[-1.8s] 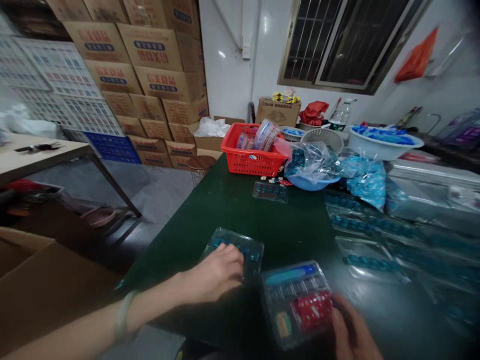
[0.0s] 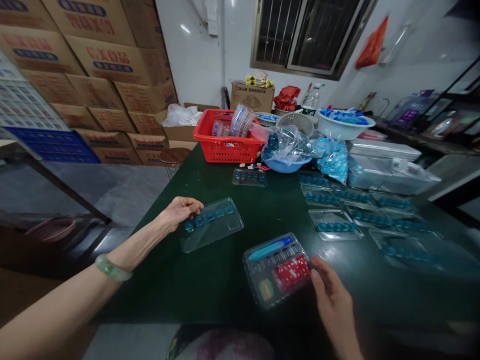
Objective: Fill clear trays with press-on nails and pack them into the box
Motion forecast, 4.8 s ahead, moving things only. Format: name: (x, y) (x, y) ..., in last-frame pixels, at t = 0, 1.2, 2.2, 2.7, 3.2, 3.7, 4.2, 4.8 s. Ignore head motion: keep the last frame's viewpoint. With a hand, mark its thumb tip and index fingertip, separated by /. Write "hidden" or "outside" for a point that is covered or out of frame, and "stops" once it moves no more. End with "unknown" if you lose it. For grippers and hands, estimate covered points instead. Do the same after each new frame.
clear lid with teal pieces: (212, 224) (239, 217) hidden hidden hidden (345, 295) (345, 281) (308, 281)
clear tray with blue pen and red packet: (277, 269) (283, 261) (283, 261) (283, 261) (283, 261) (283, 261) (283, 261) (276, 275)
left hand: (204, 208)/(204, 208) (220, 206)/(221, 206) (236, 285)/(216, 204) (176, 266)/(212, 197) (299, 254)/(284, 208) (314, 285)/(292, 240) (310, 299)/(293, 235) (282, 266)/(271, 260)
right hand: (315, 273)/(316, 260) (318, 263)/(317, 250) (277, 229)/(271, 227) (263, 284)/(250, 269) (319, 310)/(306, 297) (341, 305)/(327, 295) (335, 293)/(323, 284) (305, 273)/(307, 255)

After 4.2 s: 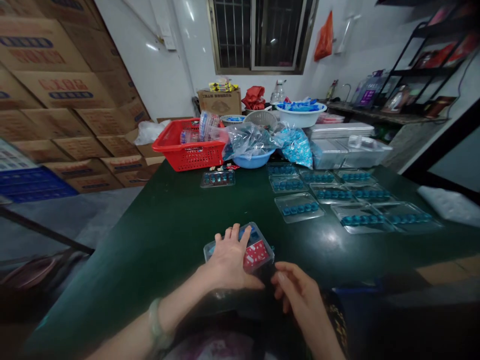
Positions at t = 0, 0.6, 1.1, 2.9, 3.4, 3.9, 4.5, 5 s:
clear lid with teal pieces: (234, 255) (224, 265) (225, 268) (158, 234) (135, 247) (135, 243) stops
clear lid with teal pieces: (218, 179) (218, 179) (218, 179) (218, 179) (218, 179) (219, 178) (221, 212) (225, 243)
clear tray with blue pen and red packet: (251, 252) (239, 269) (246, 267) (171, 234) (142, 248) (137, 246) stops
left hand: (262, 284)/(251, 227) (234, 258)/(230, 256) (239, 246)/(229, 239) (183, 243)/(186, 206) (171, 236)/(171, 209) (216, 190)/(215, 187) (193, 209)/(194, 216) (196, 216)/(205, 207)
right hand: (279, 272)/(276, 267) (261, 260)/(267, 243) (264, 253)/(268, 241) (241, 266)/(235, 277) unknown

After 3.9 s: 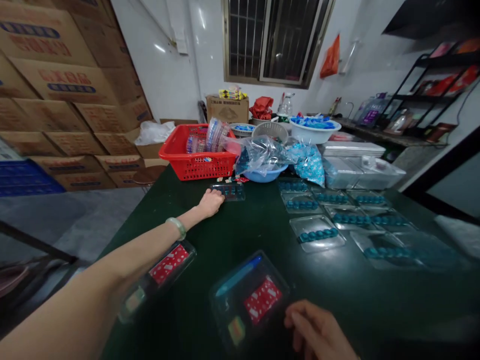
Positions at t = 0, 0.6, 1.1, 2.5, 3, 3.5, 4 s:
clear lid with teal pieces: (229, 192) (251, 249) (259, 296) (251, 292) (253, 295) (251, 287) (162, 268)
clear tray with blue pen and red packet: (250, 300) (250, 300) (250, 300) (255, 307) (255, 302) (258, 294) (168, 270)
left hand: (227, 206)/(225, 202) (223, 248)/(221, 255) (234, 266)/(238, 247) (230, 277)/(229, 277) (237, 287)/(234, 269) (273, 337)/(256, 269) (170, 301)/(167, 242)
right hand: (293, 308)/(288, 321) (286, 273)/(284, 248) (278, 266)/(260, 254) (285, 279)/(281, 273) (285, 286)/(281, 276) (285, 285)/(281, 279) (297, 297)/(296, 283)

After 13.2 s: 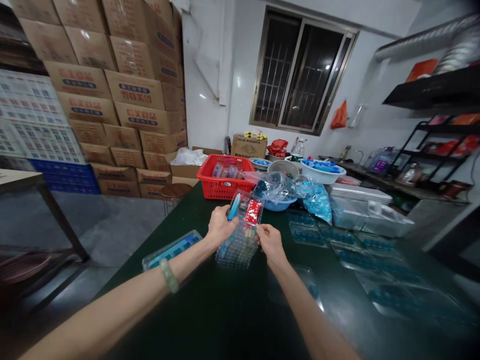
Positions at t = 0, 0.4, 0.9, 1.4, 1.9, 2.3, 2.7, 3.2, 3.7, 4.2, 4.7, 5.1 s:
clear tray with blue pen and red packet: (245, 217) (242, 239) (233, 306) (222, 302) stops
left hand: (239, 219)/(238, 213) (241, 236)/(236, 231) (218, 293)/(208, 285) (211, 309)/(198, 283) (293, 352)/(300, 347) outside (285, 319)/(287, 336) (298, 317)/(299, 335) (288, 263)/(289, 277) (250, 197)/(248, 204) (246, 203)/(244, 201) (241, 187)/(239, 187)
right hand: (257, 225)/(256, 230) (261, 248)/(259, 250) (293, 295)/(292, 292) (335, 309)/(332, 305) (281, 340)/(282, 346) (292, 357)/outside (303, 333)/(304, 344) (300, 322)/(296, 339) (282, 275)/(281, 274) (274, 229)/(272, 234) (269, 215)/(267, 211) (277, 226)/(278, 232)

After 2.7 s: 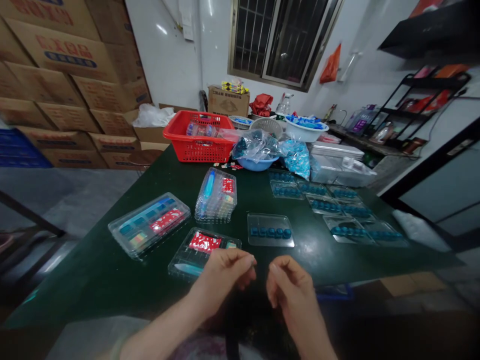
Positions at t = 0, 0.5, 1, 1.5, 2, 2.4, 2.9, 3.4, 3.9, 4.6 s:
clear tray with blue pen and red packet: (201, 253) (201, 253) (201, 253) (201, 253) (201, 253) (201, 253) (201, 253) (201, 253) (201, 253) (224, 252)
clear lid with teal pieces: (270, 230) (270, 230) (270, 230) (270, 230) (270, 230) (270, 230) (270, 230) (270, 230) (270, 230) (283, 232)
left hand: (256, 257)/(258, 269) (268, 254)/(268, 267) (263, 213)/(263, 225) (226, 155)/(224, 164) (225, 165)/(223, 164) (216, 147)/(214, 147) (233, 234)/(236, 235) (236, 244)/(236, 250) (239, 232)/(235, 243) (210, 275)/(216, 253)
right hand: (272, 265)/(272, 273) (270, 258)/(267, 270) (257, 224)/(256, 223) (251, 185)/(250, 191) (248, 175)/(246, 171) (256, 184)/(256, 189) (254, 250)/(247, 249) (258, 272)/(252, 271) (281, 253)/(275, 248) (291, 249)/(292, 252)

